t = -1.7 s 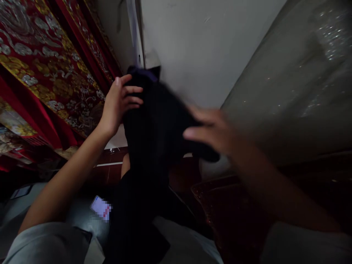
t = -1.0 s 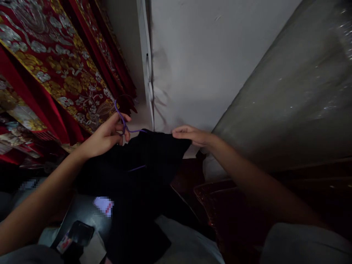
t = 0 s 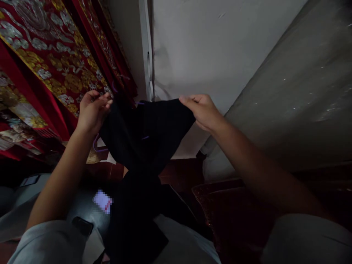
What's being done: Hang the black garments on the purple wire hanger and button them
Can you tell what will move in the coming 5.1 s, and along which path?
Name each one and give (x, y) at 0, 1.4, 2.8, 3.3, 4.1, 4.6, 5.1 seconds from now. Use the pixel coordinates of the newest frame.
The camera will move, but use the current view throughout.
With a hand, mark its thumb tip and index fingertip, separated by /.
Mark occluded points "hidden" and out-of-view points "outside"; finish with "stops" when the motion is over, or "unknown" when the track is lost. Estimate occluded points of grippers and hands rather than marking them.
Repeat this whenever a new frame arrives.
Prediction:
black garment: (146, 147) (149, 127) (142, 129) (153, 139) (161, 138) (157, 167) (160, 160)
purple wire hanger: (127, 114) (145, 97) stops
left hand: (107, 99)/(99, 97) (147, 133)/(145, 131) (154, 160)/(154, 162) (149, 115)/(149, 109) (125, 145)/(130, 146) (154, 140)/(156, 140) (158, 156)/(154, 158)
right hand: (177, 95)/(180, 107) (172, 126)/(175, 127) (146, 116)/(149, 122) (148, 101)/(151, 111) (161, 148)/(163, 154) (149, 158)/(152, 158) (170, 131)/(179, 130)

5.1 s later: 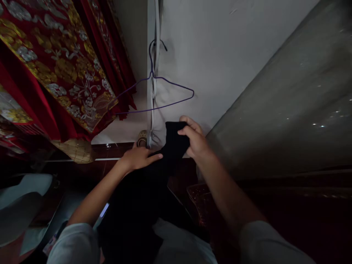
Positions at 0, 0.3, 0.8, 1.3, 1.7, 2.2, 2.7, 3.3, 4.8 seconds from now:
black garment: (162, 163) (154, 159) (155, 150) (164, 150) (160, 143) (163, 144) (162, 145) (161, 147) (161, 130)
purple wire hanger: (153, 92) (153, 92) (153, 92) (153, 92) (160, 91) (163, 88) (163, 90) (163, 91) (149, 78)
left hand: (160, 158)/(154, 159) (128, 154)/(124, 155) (118, 129)/(122, 129) (134, 149)/(130, 144) (113, 142)/(122, 134) (109, 139)/(119, 140) (115, 109)/(123, 107) (116, 111)/(124, 109) (130, 84)/(130, 86)
right hand: (176, 132)/(186, 130) (177, 133)/(175, 123) (172, 101)/(172, 97) (190, 95)/(188, 102) (171, 103)/(179, 109) (181, 104)/(194, 108) (181, 106)/(193, 111) (181, 108)/(191, 115) (225, 88)/(188, 102)

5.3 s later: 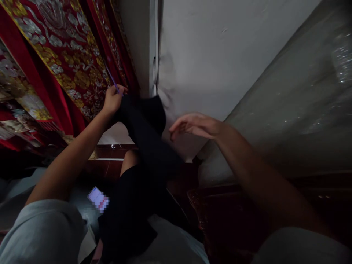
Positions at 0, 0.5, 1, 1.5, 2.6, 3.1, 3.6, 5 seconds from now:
black garment: (149, 139) (129, 168) (153, 126) (153, 131) (160, 130) (163, 132) (162, 134) (163, 127)
purple wire hanger: (117, 88) (142, 125) (170, 80) (162, 93) (163, 96) stops
left hand: (126, 86)/(128, 93) (172, 121)/(176, 112) (138, 122)/(149, 109) (167, 153)/(164, 155) (164, 156)/(165, 156) (166, 98)/(163, 99) (163, 112)/(165, 111) (164, 139)/(166, 139)
right hand: (177, 120)/(166, 125) (168, 132)/(167, 112) (184, 104)/(197, 80) (178, 130)/(183, 110) (164, 161)/(165, 160) (167, 166)/(168, 168) (165, 110)/(162, 108) (209, 71)/(209, 83)

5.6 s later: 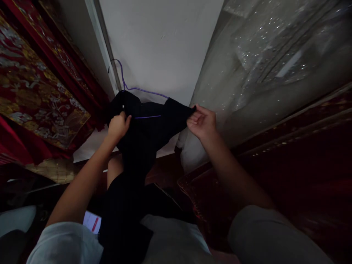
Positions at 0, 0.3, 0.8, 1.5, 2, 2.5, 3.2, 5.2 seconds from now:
black garment: (146, 132) (133, 139) (122, 140) (121, 171) (128, 172) (133, 150) (137, 149) (118, 154)
purple wire hanger: (133, 101) (133, 101) (133, 101) (133, 101) (133, 101) (133, 101) (135, 103) (108, 115)
left hand: (130, 117)/(127, 119) (105, 124)/(100, 129) (101, 121)/(95, 127) (107, 153)/(101, 158) (128, 148)/(133, 136) (120, 155)/(116, 164) (98, 129)/(99, 130) (109, 110)/(118, 112)
right hand: (194, 99)/(195, 111) (173, 122)/(178, 126) (147, 141)/(149, 143) (134, 152)/(131, 149) (132, 146)/(132, 147) (133, 117)/(128, 112) (146, 121)/(150, 125) (138, 164)/(129, 155)

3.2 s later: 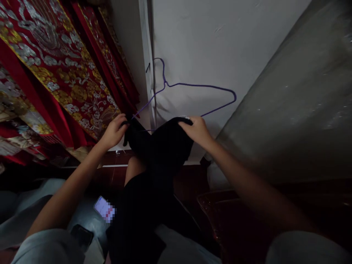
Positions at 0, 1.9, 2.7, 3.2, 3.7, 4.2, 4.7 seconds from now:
black garment: (162, 150) (146, 154) (143, 161) (149, 147) (153, 136) (148, 134) (149, 135)
purple wire hanger: (169, 101) (140, 112) (123, 134) (136, 116) (146, 101) stops
left hand: (126, 124)/(128, 125) (144, 107)/(152, 110) (106, 118)/(103, 110) (127, 124)/(112, 114) (148, 133)/(139, 122) (136, 126)/(131, 117) (141, 143)/(137, 137)
right hand: (178, 122)/(181, 127) (167, 169)/(157, 157) (173, 111)/(174, 120) unknown

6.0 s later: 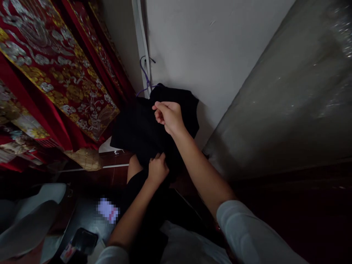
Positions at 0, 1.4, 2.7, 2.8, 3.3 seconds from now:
black garment: (151, 132) (153, 140) (163, 187) (161, 176) (161, 159)
left hand: (162, 161)/(167, 156) (123, 152)/(127, 154) unknown
right hand: (154, 100)/(153, 108) (160, 157)/(163, 164) (180, 180)/(172, 175) (175, 150)/(176, 149) (157, 112)/(161, 115)

